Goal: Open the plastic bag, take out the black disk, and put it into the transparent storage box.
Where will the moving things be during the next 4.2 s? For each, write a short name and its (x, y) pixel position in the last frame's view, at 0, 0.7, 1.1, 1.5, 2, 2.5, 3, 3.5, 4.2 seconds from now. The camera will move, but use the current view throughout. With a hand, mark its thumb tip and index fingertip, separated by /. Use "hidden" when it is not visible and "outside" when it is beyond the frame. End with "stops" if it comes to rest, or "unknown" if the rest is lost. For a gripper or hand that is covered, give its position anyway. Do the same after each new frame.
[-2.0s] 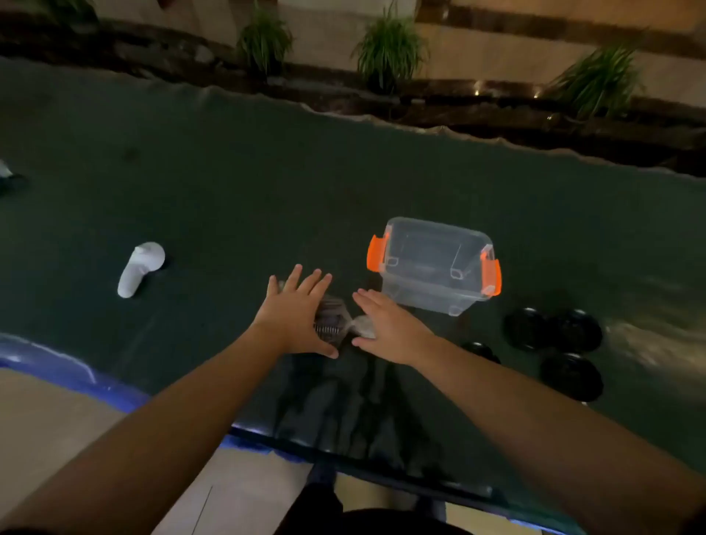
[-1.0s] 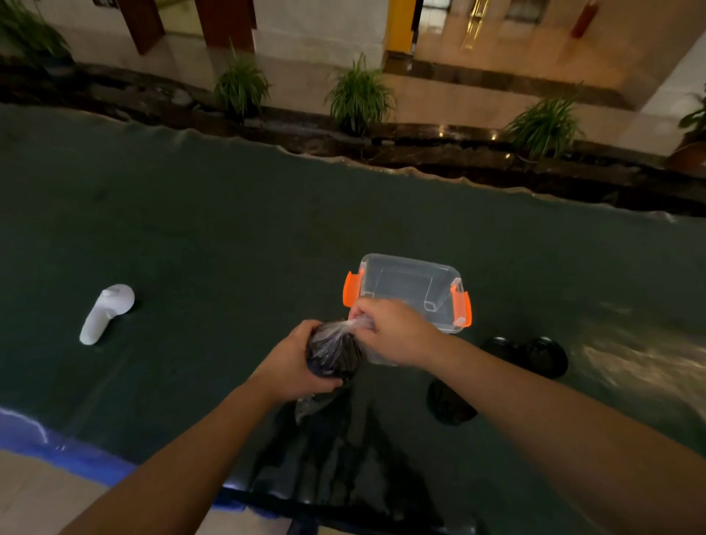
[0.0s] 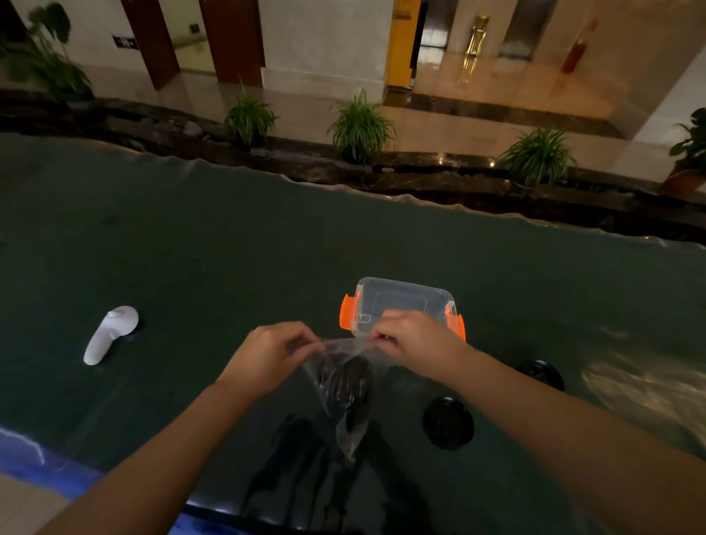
clear plastic bag: (346, 389) (349, 394) (345, 409) (345, 409) (355, 390) (385, 401) (366, 427) (352, 430) (344, 424)
stack of black disks: (346, 382) (349, 388) (341, 394) (341, 378) (352, 378) (374, 395) (372, 439) (349, 444) (337, 441)
stack of black disks: (349, 411) (351, 419) (348, 423) (348, 417) (349, 412) (350, 390) (336, 421) (313, 424) (301, 416)
left hand: (320, 351)/(316, 349) (312, 352)/(311, 348) (309, 382)/(323, 372) (295, 388)/(325, 377) (338, 439)/(307, 355) (373, 433)/(351, 365) (322, 450)/(347, 385) (310, 451)/(315, 383) (307, 445)/(303, 379)
right hand: (374, 340)/(371, 343) (389, 365)/(383, 358) (351, 383)/(340, 372) (351, 393)/(342, 348) (373, 434)/(355, 342) (380, 396)/(356, 356) (378, 446)/(355, 390) (351, 444)/(326, 409) (347, 428)/(323, 408)

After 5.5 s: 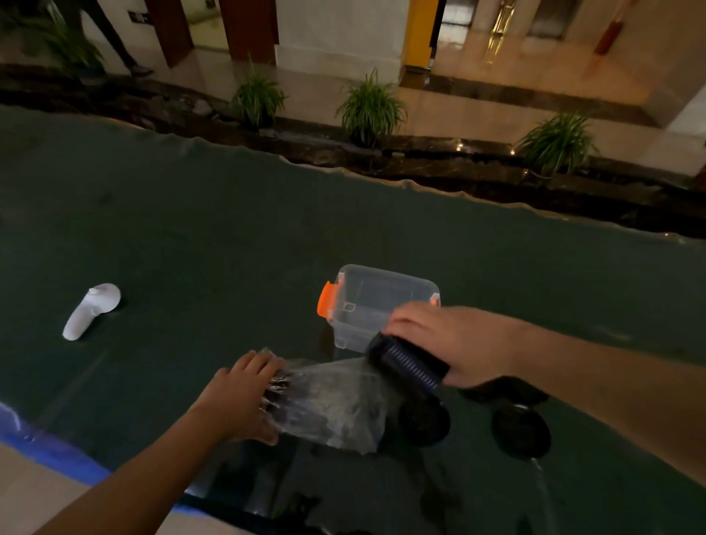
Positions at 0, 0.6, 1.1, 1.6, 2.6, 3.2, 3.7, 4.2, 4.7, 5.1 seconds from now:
clear plastic bag: (329, 404) (315, 395) (314, 394) (314, 396) (305, 401) (297, 401) (290, 406) (285, 401) (304, 375) (305, 367)
stack of black disks: (408, 364) (367, 317) (361, 317) (360, 316) (363, 310) stops
stack of black disks: (274, 392) (262, 392) (263, 393) (263, 393) (263, 396) (270, 398) (288, 410) (333, 422) (415, 300) (405, 322)
left hand: (278, 441)/(281, 356) (272, 434)/(264, 353) (273, 432)/(268, 354) (276, 440)/(271, 356) (262, 445)/(243, 362) (253, 447)/(243, 374) (251, 438)/(235, 367) (252, 419)/(226, 349) (261, 395)/(233, 329) (272, 394)/(248, 334)
right hand: (428, 371)/(386, 323) (385, 320)/(348, 298) (386, 314)/(349, 302) (394, 317)/(350, 297) (362, 415)/(329, 390) (261, 402)/(241, 370) (288, 416)/(265, 386) (358, 415)/(322, 394) (440, 305)/(402, 283) (434, 335)/(394, 306)

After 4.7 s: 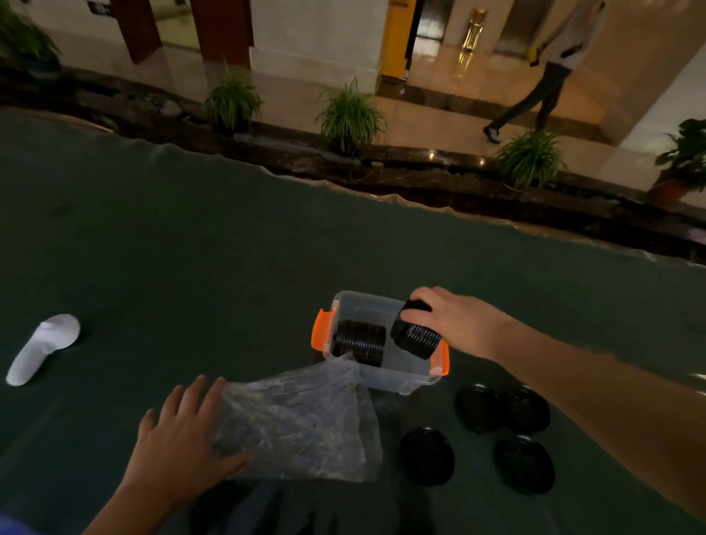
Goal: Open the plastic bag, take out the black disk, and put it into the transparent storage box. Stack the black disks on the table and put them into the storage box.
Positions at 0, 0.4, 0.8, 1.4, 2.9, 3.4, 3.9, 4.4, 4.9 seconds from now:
clear plastic bag: (303, 425) (305, 414) (312, 411) (330, 415) stops
stack of black disks: (417, 331) (403, 350) (392, 352) (393, 350) (402, 349) stops
black disk: (427, 456) (427, 456) (427, 456) (427, 456) (438, 451) (493, 402) (488, 406) (470, 406) (479, 407)
black disk: (480, 407) (480, 407) (480, 407) (480, 407) (480, 407) (480, 407) (484, 414) (466, 413) (474, 412)
black disk: (525, 409) (525, 409) (525, 409) (525, 409) (525, 409) (525, 409) (521, 405) (488, 400) (481, 405)
black disk: (524, 463) (524, 463) (524, 463) (524, 463) (534, 458) (545, 398) (534, 399) (501, 394) (491, 399)
left hand: (256, 452)/(220, 372) (269, 453)/(238, 378) (302, 430)/(280, 362) (327, 424)/(316, 364) (446, 483)/(447, 423) (496, 428)/(491, 373) (493, 442)/(488, 377) (473, 442)/(463, 383) (461, 433)/(464, 396)
right hand: (445, 338)/(406, 316) (436, 366)/(393, 335) (414, 339)/(388, 330) (441, 372)/(391, 328) (514, 479)/(530, 437) (528, 418)/(542, 386) (521, 428)/(526, 383) (488, 423)/(490, 376) (471, 431)/(481, 404)

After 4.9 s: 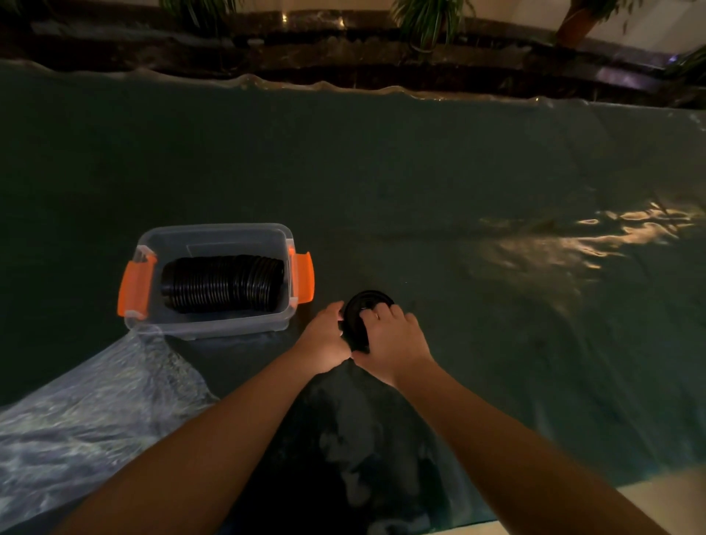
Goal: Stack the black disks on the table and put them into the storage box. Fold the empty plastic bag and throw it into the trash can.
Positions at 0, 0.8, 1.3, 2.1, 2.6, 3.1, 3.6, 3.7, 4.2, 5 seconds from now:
clear plastic bag: (99, 414) (99, 414) (99, 414) (99, 414) (99, 414) (99, 414) (99, 414) (21, 475) (102, 454) outside
black disk: (362, 321) (369, 291) (250, 249) hidden hidden hidden hidden hidden hidden hidden
black disk: (362, 325) (367, 290) (269, 251) hidden hidden hidden hidden hidden hidden hidden
black disk: (366, 317) (376, 289) (263, 247) hidden hidden hidden hidden hidden hidden hidden
black disk: (368, 312) (380, 289) (256, 245) (240, 268) (232, 271) hidden hidden hidden hidden hidden
left hand: (345, 354)/(348, 312) (315, 311)/(317, 290) (274, 304)/(272, 260) (255, 296)/(255, 264) (254, 298)/(253, 261) (134, 314)/(118, 254) outside outside (56, 366)/(80, 396) (96, 472)/(102, 437)
right hand: (353, 350)/(364, 317) (363, 305)/(377, 294) (254, 267)/(266, 260) (250, 282)/(255, 286) (239, 300)/(241, 294) (170, 326)/(184, 236) (102, 398)/(147, 381) (133, 390)/(153, 396) (207, 416)/(200, 424) (161, 435)/(152, 414)

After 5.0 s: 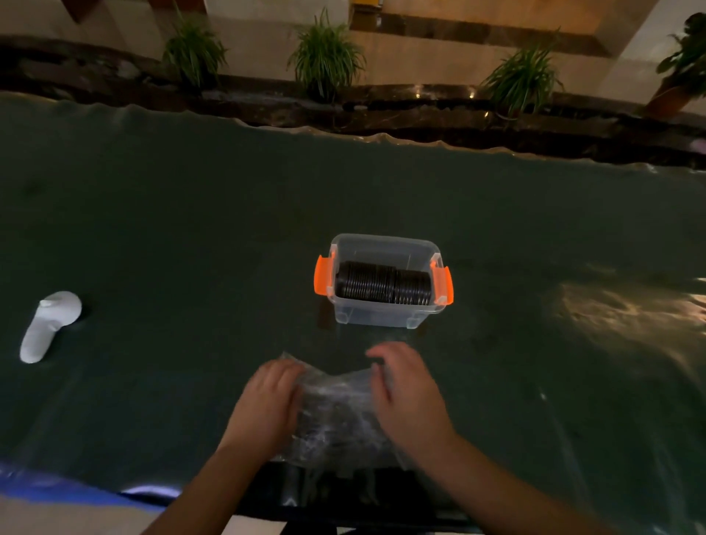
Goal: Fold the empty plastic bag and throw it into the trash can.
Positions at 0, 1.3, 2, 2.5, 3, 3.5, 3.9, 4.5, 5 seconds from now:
clear plastic bag: (336, 419) (332, 387) (331, 393) (350, 397) (344, 381) (308, 354) (287, 325) (343, 330) (342, 235)
left hand: (308, 395)/(306, 374) (323, 392)/(318, 357) (324, 411)/(290, 355) (346, 355)/(340, 339) (336, 314)/(333, 325) (214, 284)/(221, 282) (222, 303)/(224, 294) (334, 308)/(339, 290) (326, 219)/(323, 220)
right hand: (372, 370)/(365, 354) (330, 382)/(333, 345) (370, 376)/(378, 344) (434, 392)/(453, 366) (393, 406)/(401, 399) (374, 311)/(387, 298) (375, 287)/(368, 294) (336, 117)/(327, 175) (367, 219)/(351, 226)

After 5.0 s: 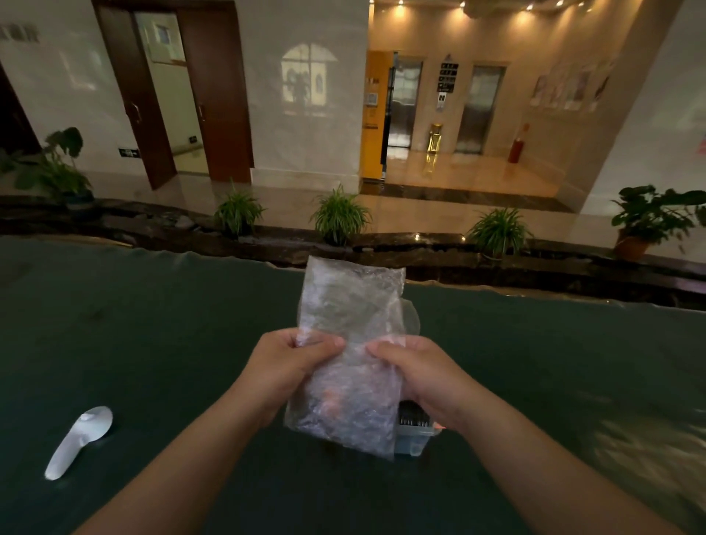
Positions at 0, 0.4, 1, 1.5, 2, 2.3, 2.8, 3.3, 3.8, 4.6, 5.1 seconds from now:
clear plastic bag: (351, 355) (363, 371) (361, 360) (363, 260) (358, 272) (360, 295) (442, 322) outside outside outside outside
left hand: (340, 344)/(338, 345) (311, 348)/(320, 357) (366, 348)/(359, 347) (356, 261)/(356, 257) (319, 258)/(328, 266) (353, 304)/(331, 278) (443, 338)/(432, 292) outside outside outside outside
right hand: (367, 345)/(357, 350) (396, 338)/(372, 347) (357, 312)/(356, 281) (374, 261)/(363, 260) (392, 264)/(366, 260) (388, 238)/(371, 276) (457, 335)/(453, 325) outside outside outside outside

